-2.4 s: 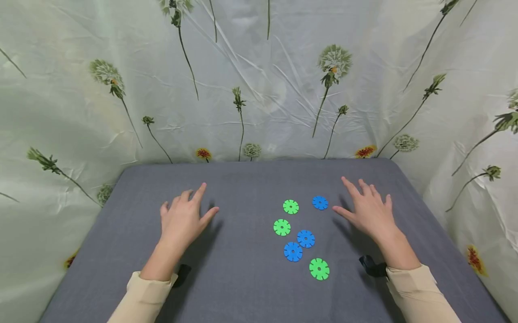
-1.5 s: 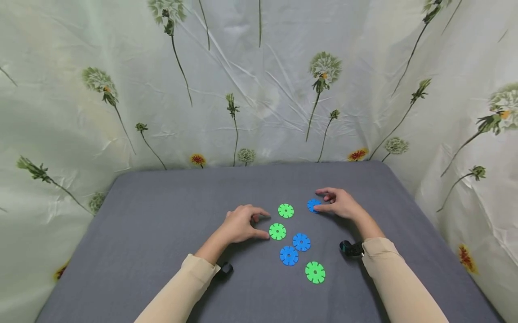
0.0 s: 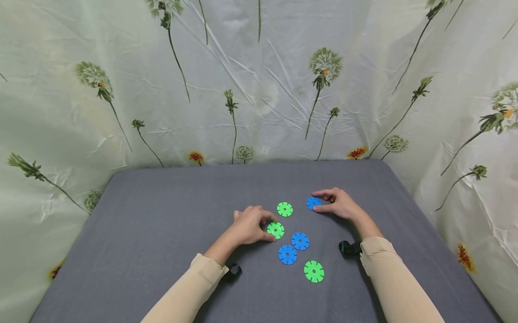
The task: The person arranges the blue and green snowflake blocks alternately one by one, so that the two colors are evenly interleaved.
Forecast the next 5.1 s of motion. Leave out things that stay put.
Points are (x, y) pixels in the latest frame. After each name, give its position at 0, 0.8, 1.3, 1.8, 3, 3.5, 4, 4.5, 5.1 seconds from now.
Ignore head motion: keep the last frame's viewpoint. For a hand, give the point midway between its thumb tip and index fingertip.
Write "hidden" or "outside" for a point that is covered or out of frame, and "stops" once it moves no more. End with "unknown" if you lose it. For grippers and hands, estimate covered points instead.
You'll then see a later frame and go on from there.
green snowflake block: (275, 231) (274, 230) (274, 231) (274, 232) (230, 205) (208, 201) stops
left hand: (275, 233) (274, 234) (277, 233) (276, 236) (231, 208) (208, 204) stops

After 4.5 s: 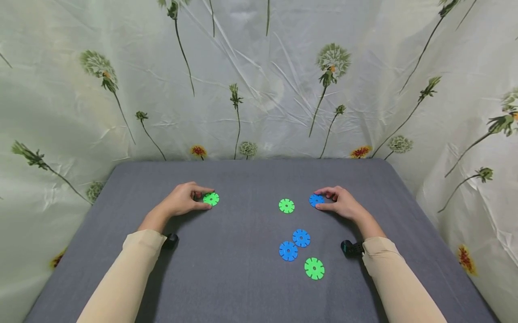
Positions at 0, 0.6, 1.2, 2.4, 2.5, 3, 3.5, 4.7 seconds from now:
blue snowflake block: (316, 200) (318, 200) (318, 201) (278, 187) (271, 187) (246, 191) (233, 194) (230, 197)
right hand: (315, 201) (315, 200) (315, 202) (273, 190) (266, 191) (240, 194) (227, 197) (224, 200)

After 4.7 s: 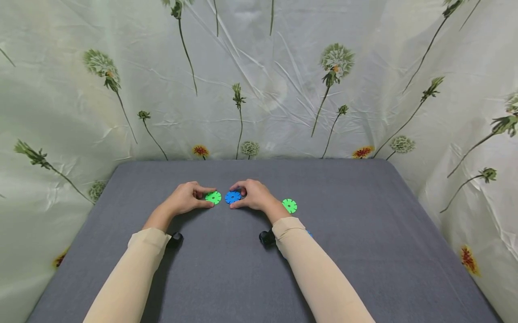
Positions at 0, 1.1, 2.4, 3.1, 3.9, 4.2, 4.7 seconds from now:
left hand: (211, 198) (219, 196) (231, 197) stops
right hand: (226, 199) (241, 189) (287, 205) stops

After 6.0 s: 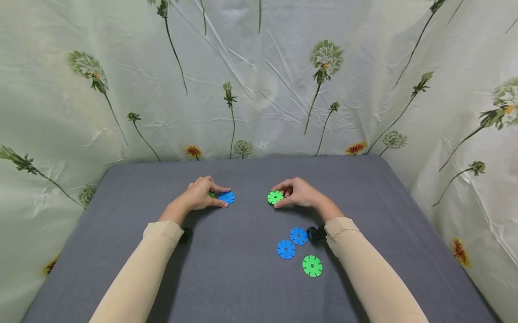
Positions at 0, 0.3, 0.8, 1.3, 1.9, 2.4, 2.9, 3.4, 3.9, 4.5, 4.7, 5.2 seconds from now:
green snowflake block: (275, 197) (267, 195) (256, 194) (251, 194) stops
left hand: (227, 198) (226, 198) (226, 198) (226, 198) (227, 198) (227, 198) (232, 198) (244, 197) stops
right hand: (270, 201) (262, 198) (250, 196) (245, 197) (241, 197) (241, 197) (248, 196) (266, 209) (278, 237) (281, 249) stops

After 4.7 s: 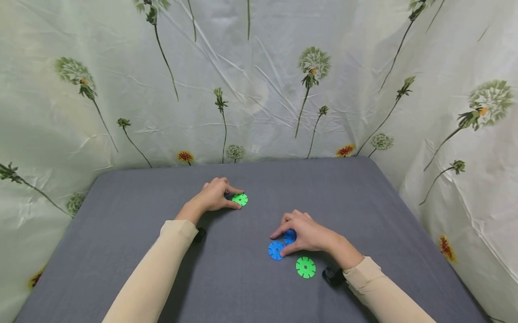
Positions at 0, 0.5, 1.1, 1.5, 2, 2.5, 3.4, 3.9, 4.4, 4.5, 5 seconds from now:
blue snowflake block: (277, 250) (277, 250) (276, 249) (276, 248) (278, 251) (276, 247) (269, 213) (263, 202) (260, 198) stops
right hand: (273, 251) (273, 254) (271, 254) (271, 252) (273, 253) (272, 251) (265, 216) (259, 203) (256, 198) stops

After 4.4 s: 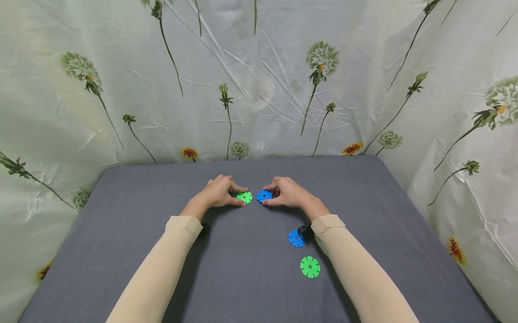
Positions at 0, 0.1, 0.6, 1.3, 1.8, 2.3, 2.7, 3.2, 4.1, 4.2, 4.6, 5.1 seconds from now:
left hand: (244, 197) (244, 198) (244, 197) (245, 198) (248, 198) (261, 197) stops
right hand: (260, 197) (259, 197) (259, 196) (260, 194) (277, 198) (301, 223) (304, 257) (306, 268) stops

